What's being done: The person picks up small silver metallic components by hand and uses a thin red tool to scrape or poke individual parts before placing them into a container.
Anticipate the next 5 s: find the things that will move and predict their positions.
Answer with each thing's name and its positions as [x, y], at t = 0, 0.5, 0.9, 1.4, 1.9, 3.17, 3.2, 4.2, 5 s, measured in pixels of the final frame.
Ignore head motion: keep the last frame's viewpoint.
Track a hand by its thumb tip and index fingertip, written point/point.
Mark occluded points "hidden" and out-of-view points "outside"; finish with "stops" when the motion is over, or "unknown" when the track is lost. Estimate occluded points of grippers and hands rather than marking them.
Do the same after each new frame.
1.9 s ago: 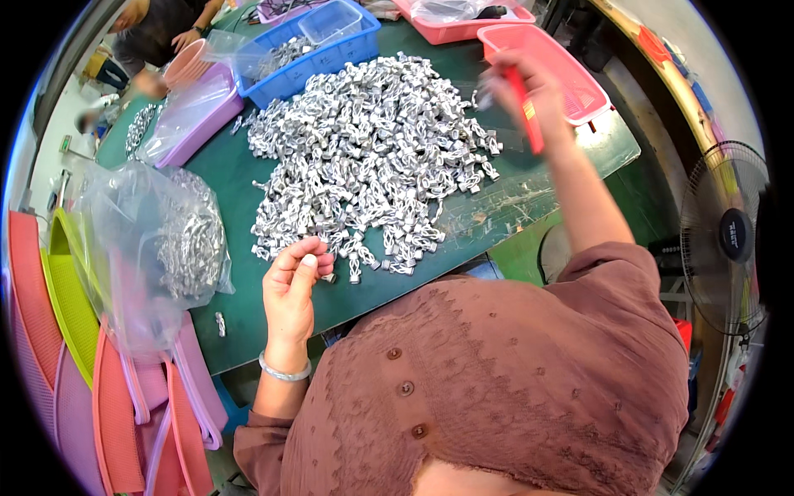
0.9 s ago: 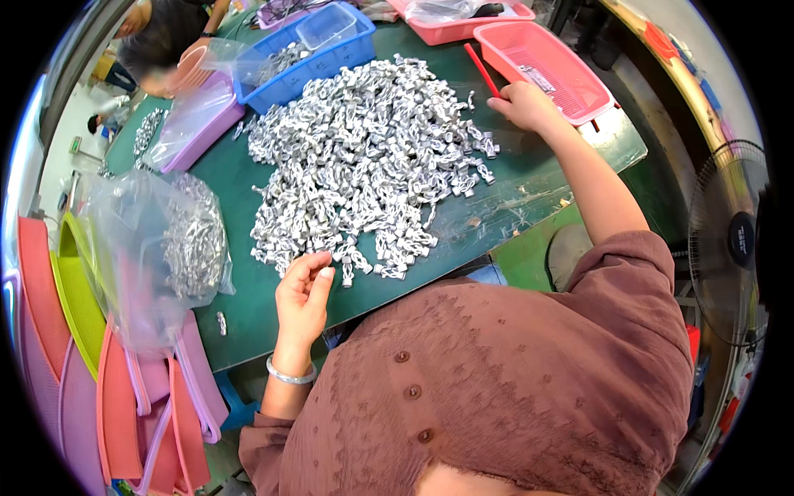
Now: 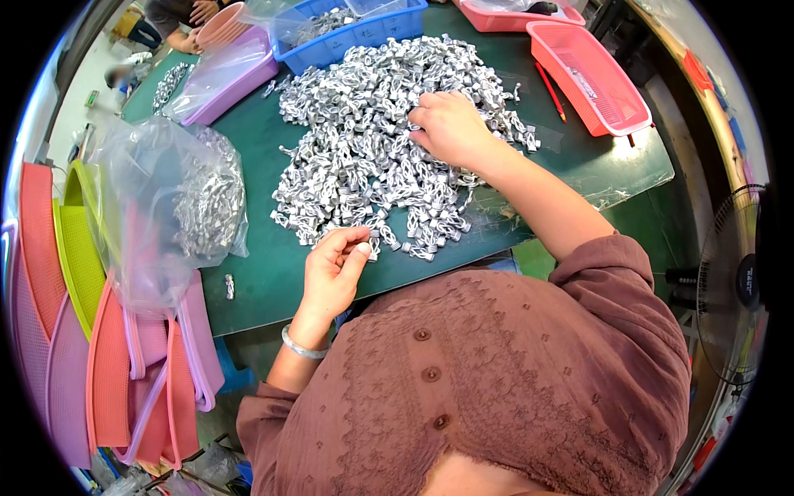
small silver metal component: hidden [380, 167] [356, 213] [354, 210] [355, 219] [359, 217] [359, 217] [342, 236] hidden
small silver metal component: hidden hidden hidden hidden hidden hidden hidden [373, 199] [358, 217]
left hand: [366, 247]/[368, 233] [365, 229]/[370, 214] [362, 215]/[361, 195] [362, 217]/[359, 199] [347, 209]/[359, 221] [345, 220]/[356, 203] [344, 219]/[358, 204] [343, 231]/[344, 225] [361, 230]/[366, 229]
right hand: [416, 135]/[420, 125] [397, 173]/[389, 160] [376, 222]/[373, 212] [376, 228]/[377, 216] [378, 216]/[365, 205] [377, 226]/[368, 191] [377, 227]/[368, 190] [382, 200]/[375, 194] [368, 227]/[360, 213]

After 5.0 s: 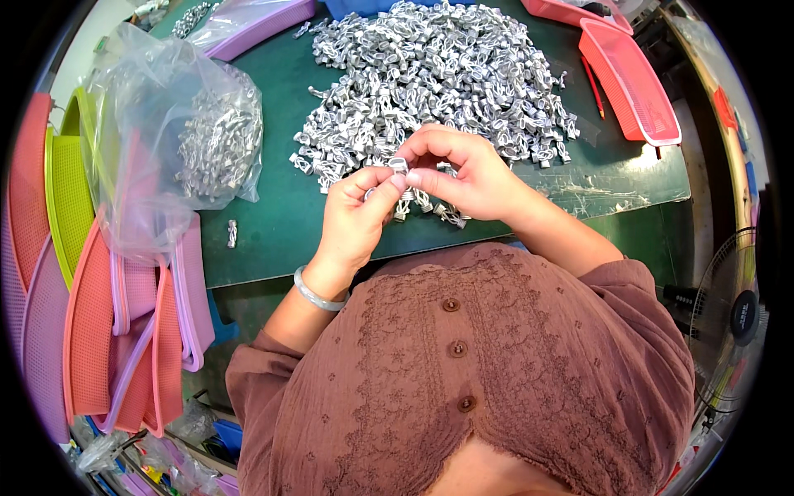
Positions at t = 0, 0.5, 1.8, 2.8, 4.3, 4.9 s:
small silver metal component: [399, 167] [404, 181] [399, 174] [418, 171] hidden hidden
handful of silver metal components: hidden hidden hidden hidden [356, 209] [377, 204]
left hand: [399, 182]/[403, 183] [393, 173]/[407, 190] [402, 182]/[403, 162] [403, 185]/[402, 181] [361, 190]/[366, 183] [416, 194]/[406, 176]
right hand: [411, 179]/[404, 163] [410, 166]/[401, 167] [412, 181]/[402, 154] [427, 175]/[419, 135] [427, 172]/[419, 163] [413, 183]/[410, 171]

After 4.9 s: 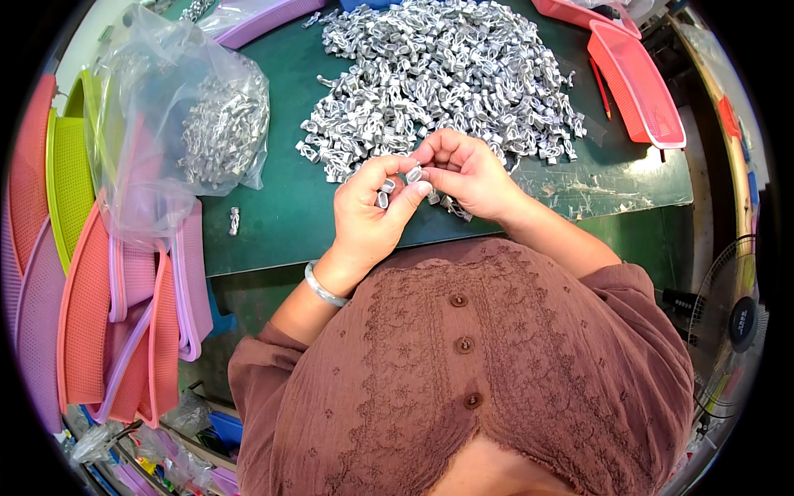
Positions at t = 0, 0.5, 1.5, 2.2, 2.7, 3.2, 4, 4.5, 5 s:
small silver metal component: [414, 175] [410, 179] [405, 165] [407, 169] [396, 169] hidden hidden hidden hidden
handful of silver metal components: [385, 193] [371, 175] [370, 182] [374, 191] [377, 197] [354, 194] [370, 189] [378, 185] hidden
left hand: [424, 185]/[415, 166] [398, 160]/[403, 164] [403, 170]/[405, 155] [391, 159]/[396, 170] [373, 155]/[387, 169] [342, 169]/[361, 157] [409, 191]/[401, 161] [416, 184]/[412, 158] [391, 155]/[396, 168]
right hand: [421, 174]/[418, 162] [435, 168]/[417, 154] [419, 182]/[409, 147] [421, 190]/[410, 150] [427, 187]/[409, 146] [426, 197]/[413, 178] [423, 178]/[426, 171] [425, 179]/[426, 169] [432, 176]/[419, 159]

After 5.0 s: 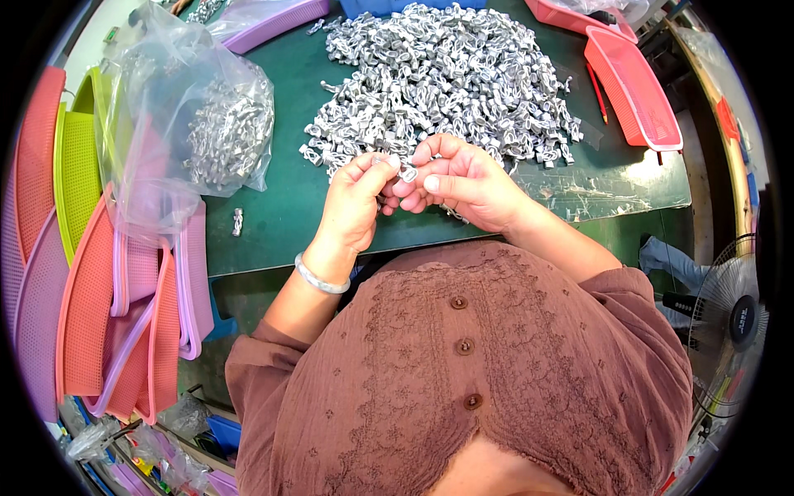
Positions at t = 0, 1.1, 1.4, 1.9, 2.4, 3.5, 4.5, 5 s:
handful of silver metal components: hidden [365, 172] [376, 191] [364, 181] [362, 193] [401, 201] [402, 191] [410, 189]
left hand: [392, 157]/[397, 170] [392, 165]/[396, 145] [380, 159]/[396, 146] [344, 158]/[370, 147] [387, 185]/[386, 170] [431, 197]/[422, 180] [430, 184]/[417, 176] [432, 182]/[420, 174]
right hand: [431, 177]/[418, 161] [426, 181]/[426, 147] [426, 183]/[421, 146] [436, 166]/[430, 148] [432, 188]/[433, 170] [434, 184]/[419, 172] [427, 193]/[406, 182] [427, 195]/[404, 183]

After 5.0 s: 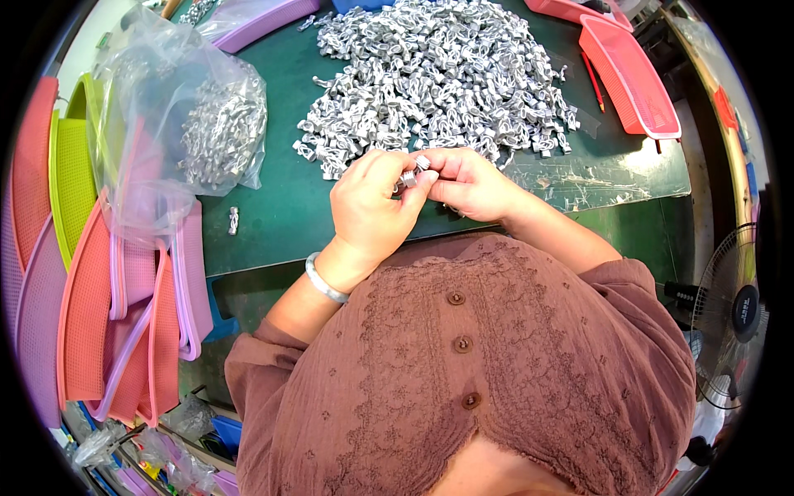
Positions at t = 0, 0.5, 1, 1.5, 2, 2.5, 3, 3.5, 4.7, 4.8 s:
small silver metal component: [422, 164] [420, 163] [422, 160] [410, 165] [409, 175] [419, 168] hidden hidden hidden hidden
handful of silver metal components: [404, 181] [399, 177] [398, 180] [379, 179] [387, 202] [395, 196] [396, 179] [69, 103] hidden hidden
left hand: [427, 174]/[414, 165] [428, 176]/[408, 167] [422, 171]/[413, 163] [405, 169]/[403, 162] [398, 162]/[401, 174] [398, 156]/[411, 151] [387, 151]/[387, 153] [66, 91]/[71, 86] [421, 186]/[415, 185] [422, 185]/[415, 186]
right hand: [422, 187]/[398, 175] [421, 193]/[404, 185] [416, 180]/[398, 163] [416, 188]/[401, 160] [439, 173]/[412, 153] [430, 185]/[421, 135] [428, 185]/[418, 141] [470, 143]/[462, 124] [462, 145]/[461, 141] [463, 145]/[462, 140]

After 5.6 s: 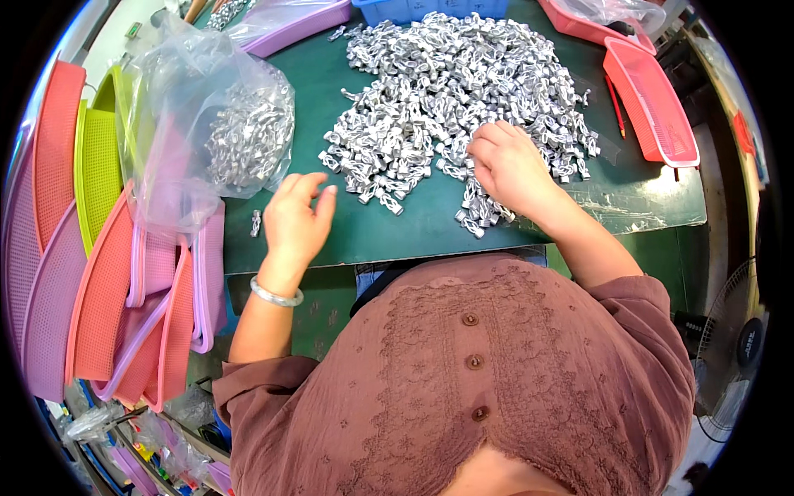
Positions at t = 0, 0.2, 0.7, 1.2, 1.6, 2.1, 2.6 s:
small silver metal component: hidden [446, 159] [445, 171] [432, 174] [430, 166] [428, 172] [409, 185]
left hand: [331, 192]/[325, 180] [412, 188]/[410, 160] [442, 177]/[440, 163] [419, 163]/[420, 175] [410, 156]/[417, 155] [410, 156]/[430, 154] [400, 161]/[418, 166]
right hand: [479, 162]/[475, 156] [455, 167]/[446, 160] [450, 177]/[436, 165] [456, 167]/[439, 154] [451, 173]/[436, 154] [443, 186]/[437, 151] [481, 196]/[476, 180]

